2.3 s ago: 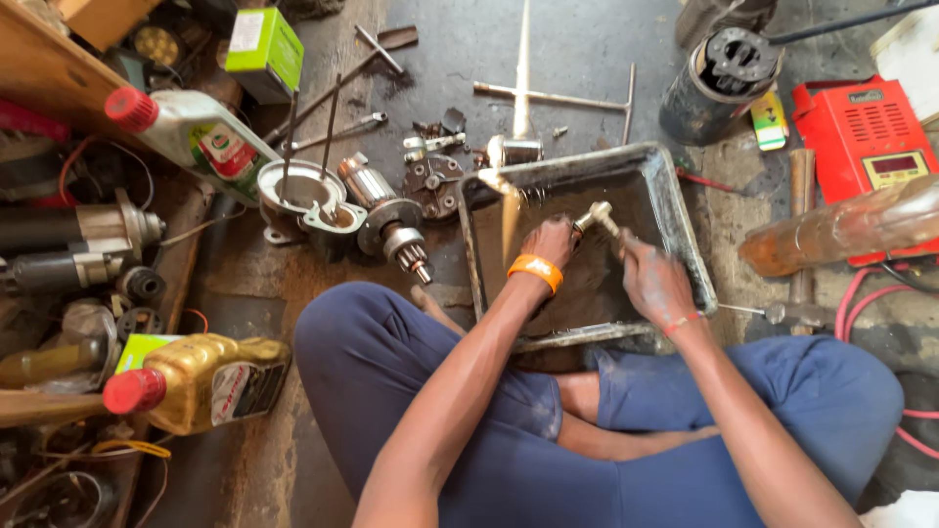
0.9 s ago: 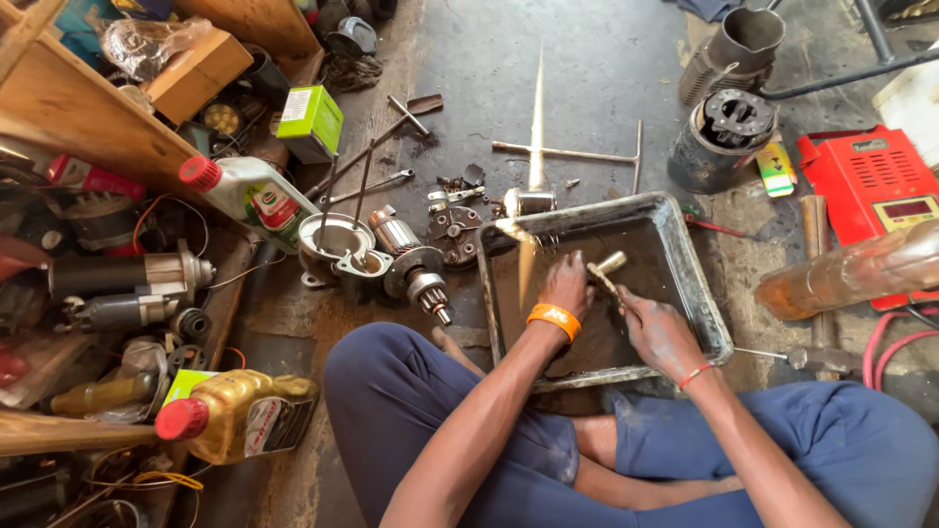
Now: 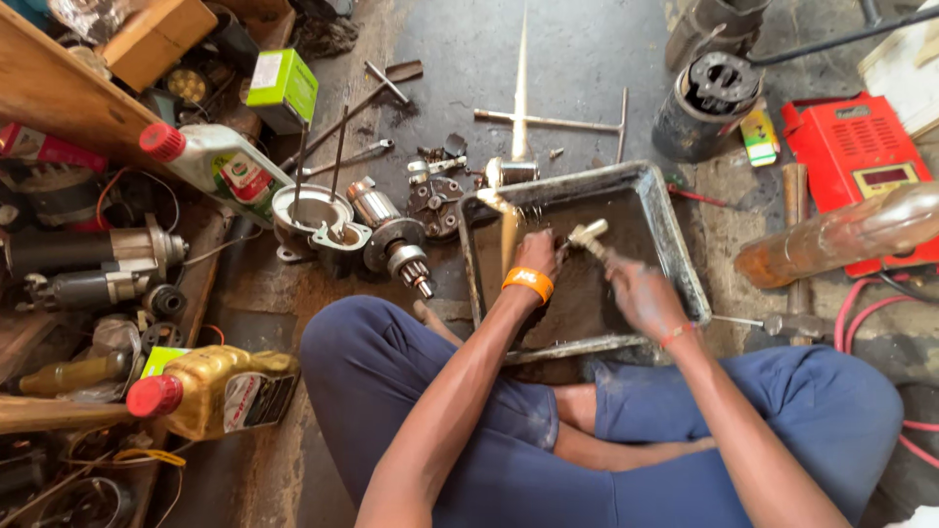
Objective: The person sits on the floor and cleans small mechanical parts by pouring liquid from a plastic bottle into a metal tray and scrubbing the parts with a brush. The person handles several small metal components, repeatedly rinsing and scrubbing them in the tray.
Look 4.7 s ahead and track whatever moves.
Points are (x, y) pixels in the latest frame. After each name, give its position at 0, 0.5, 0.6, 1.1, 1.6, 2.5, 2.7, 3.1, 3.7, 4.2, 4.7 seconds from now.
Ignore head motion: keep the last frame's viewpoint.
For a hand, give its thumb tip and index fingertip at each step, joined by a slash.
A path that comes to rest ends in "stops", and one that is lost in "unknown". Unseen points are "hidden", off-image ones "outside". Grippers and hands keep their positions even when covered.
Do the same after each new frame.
pale toothbrush: (597, 248) (602, 243) (599, 251) (610, 242) (589, 254) (621, 247) (607, 249) (600, 248) (591, 254) (609, 243) (595, 262)

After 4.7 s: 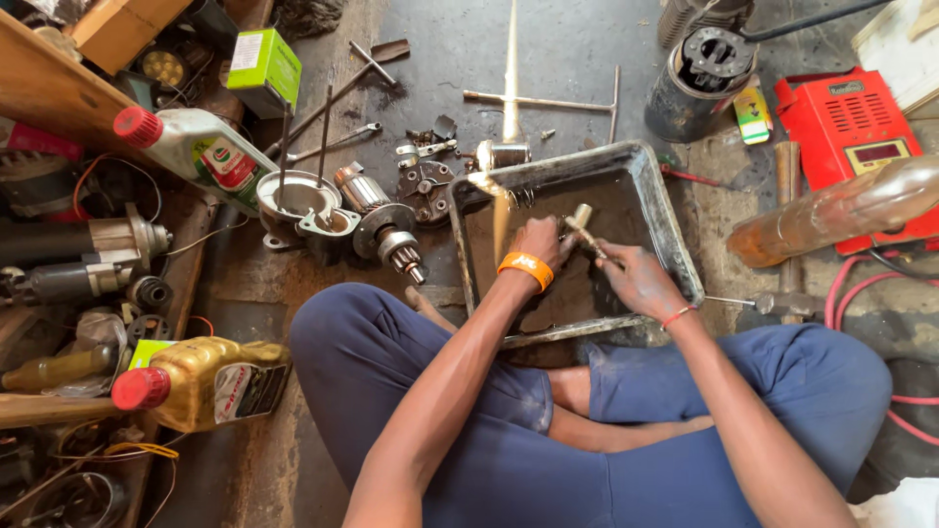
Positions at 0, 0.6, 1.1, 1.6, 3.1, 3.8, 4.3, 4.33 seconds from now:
pale toothbrush: (593, 243) (629, 231) (604, 244) (600, 241) (645, 283) (670, 253) (634, 244) (634, 243)
small metal cylindrical plunger: (578, 220) (586, 252) (582, 240) (592, 232) (599, 247) (607, 220) (615, 232) (617, 234)
left hand: (573, 236)/(554, 228) (578, 251)/(580, 220) (565, 243)/(563, 232) (578, 240)/(571, 239) (580, 249)/(585, 219) (600, 230)/(613, 212) (614, 228)/(614, 220) (613, 229)/(615, 223)
right hand: (600, 258)/(597, 238) (638, 249)/(633, 234) (619, 268)/(614, 256) (612, 270)/(613, 264) (654, 308)/(656, 271) (675, 279)/(679, 256) (642, 264)/(638, 240) (641, 264)/(639, 241)

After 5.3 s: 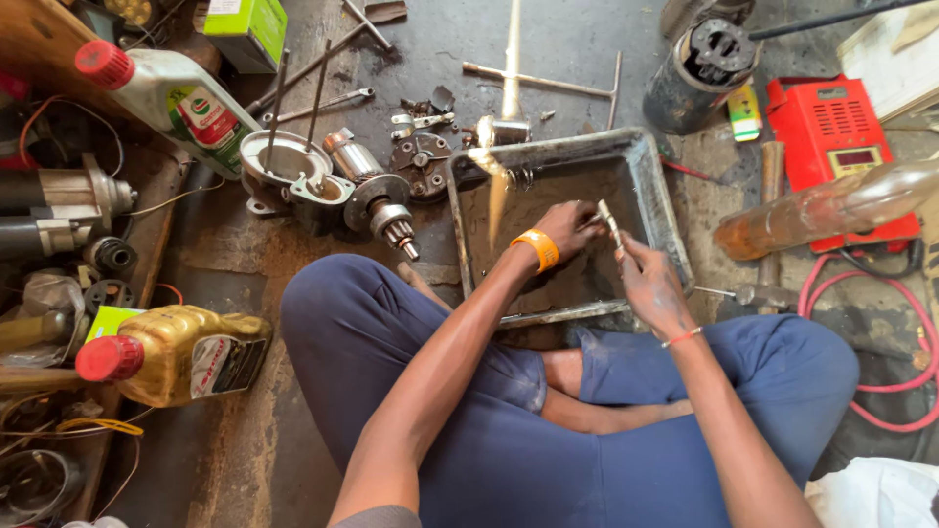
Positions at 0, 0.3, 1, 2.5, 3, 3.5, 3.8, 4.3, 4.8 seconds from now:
pale toothbrush: (615, 233) (610, 244) (615, 236) (614, 236) (620, 227) (602, 231) (601, 236) (639, 271) (655, 282)
small metal cylindrical plunger: (599, 221) (561, 198) (591, 220) (596, 219) (593, 209) hidden hidden hidden (577, 197)
left hand: (600, 227)/(595, 221) (567, 203)/(565, 197) (582, 229)/(590, 198) (590, 228)/(592, 187) (589, 224)/(590, 197) (581, 226)/(582, 203) (580, 228)/(582, 205) (584, 206)/(574, 192) (595, 194)/(578, 200)
right hand: (619, 256)/(613, 243) (617, 264)/(615, 246) (620, 251)/(622, 231) (623, 250)/(616, 231) (623, 249)/(621, 230) (608, 249)/(608, 229) (609, 253)/(611, 234) (639, 288)/(647, 253) (865, 240)/(757, 229)

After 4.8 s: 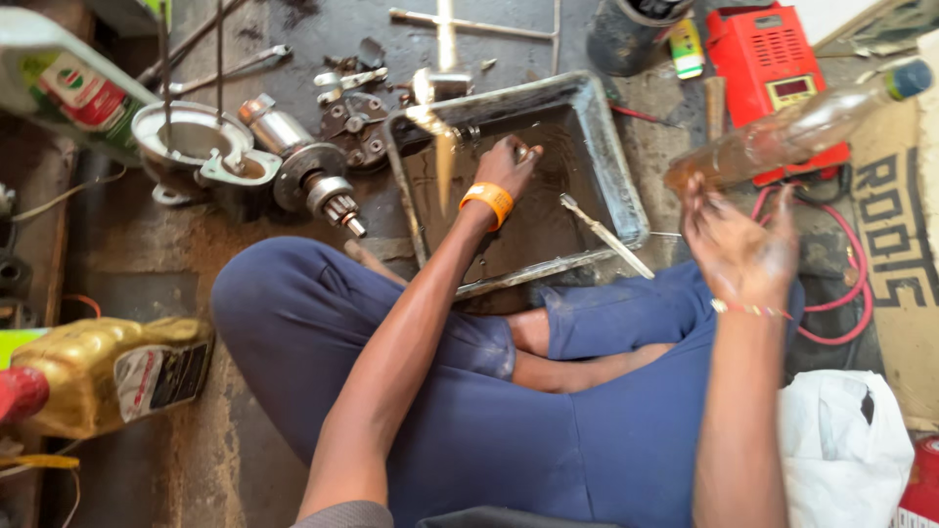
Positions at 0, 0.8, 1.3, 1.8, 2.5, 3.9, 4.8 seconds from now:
small metal cylindrical plunger: (521, 153) (538, 174) (550, 162) (554, 159) (561, 153) (555, 176) (547, 156)
clear plastic bottle with blue cap: (792, 135) (759, 135) (716, 118) (706, 111) (712, 99) (666, 126) (670, 127)
left hand: (540, 148)/(522, 156) (539, 163)/(539, 151) (547, 165)/(557, 137) (556, 175)/(559, 135) (554, 164)/(569, 142) (558, 149)/(548, 168) (559, 159)/(543, 136)
right hand: (800, 179)/(700, 174) (790, 149)/(722, 132) (709, 136)/(807, 84) (724, 137)/(825, 83) (736, 128)/(834, 76) (689, 159)/(788, 96) (696, 157)/(803, 92)

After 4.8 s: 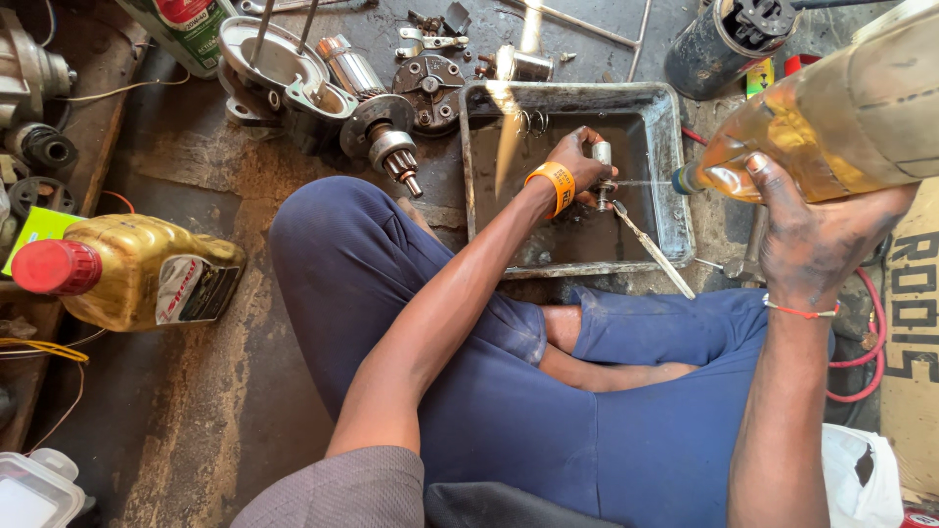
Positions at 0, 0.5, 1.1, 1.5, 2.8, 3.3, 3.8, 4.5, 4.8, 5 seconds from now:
small metal cylindrical plunger: (603, 166) (604, 161) (610, 149) (613, 148) (615, 163) (620, 166) (627, 170) (598, 142) (580, 125) (574, 139)
clear plastic bottle with blue cap: (826, 125) (828, 117) (824, 113) (823, 114) (828, 87) (835, 95) (826, 134) (767, 219) (765, 220) (764, 226)
left hand: (615, 170)/(603, 146) (612, 169)/(606, 142) (620, 164)/(611, 140) (625, 161)/(613, 139) (627, 155)/(627, 154) (623, 173)/(629, 149) (624, 181)/(639, 162) (558, 161)/(550, 150) (579, 141)/(574, 108) (571, 152)/(566, 121)
right hand: (766, 190)/(887, 147) (773, 185)/(891, 147) (776, 183)/(882, 142) (772, 182)/(875, 144) (787, 141)/(854, 93) (790, 152)/(876, 106) (815, 157)/(864, 119) (796, 227)/(761, 211) (802, 226)/(753, 209) (803, 231)/(751, 213)

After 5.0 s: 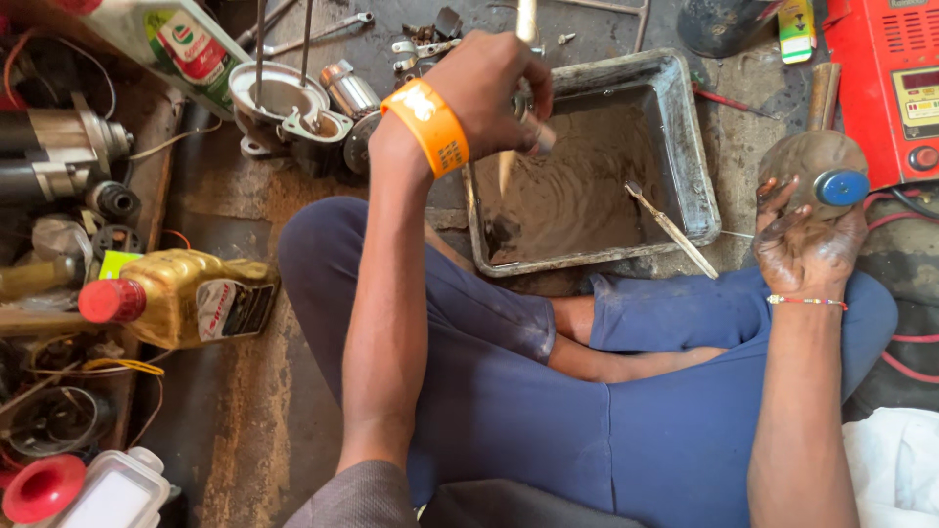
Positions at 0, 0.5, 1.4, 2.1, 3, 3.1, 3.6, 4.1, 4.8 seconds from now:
small metal cylindrical plunger: (534, 129) (548, 201) hidden (439, 168) stops
clear plastic bottle with blue cap: (816, 176) (801, 182) (814, 169) (887, 103) (934, 35) (930, 37) (924, 36) (928, 39) (830, 151)
metal coil spring: hidden hidden hidden (596, 142) (612, 127) (616, 133) (616, 133) (611, 142) (612, 131)
left hand: (536, 142)/(526, 112) (556, 179)/(549, 163) (520, 90)/(524, 72) (603, 135)/(610, 122) (627, 148)/(635, 124) (630, 153)/(640, 125) (620, 158)/(624, 113) (614, 150)/(636, 109) (640, 121)/(617, 132)
right hand: (867, 175)/(799, 163) (841, 184)/(787, 169) (848, 178)/(799, 162) (864, 122)/(843, 105) (860, 100)/outside (854, 100)/outside (870, 86)/outside (891, 83)/outside (846, 156)/(812, 146)

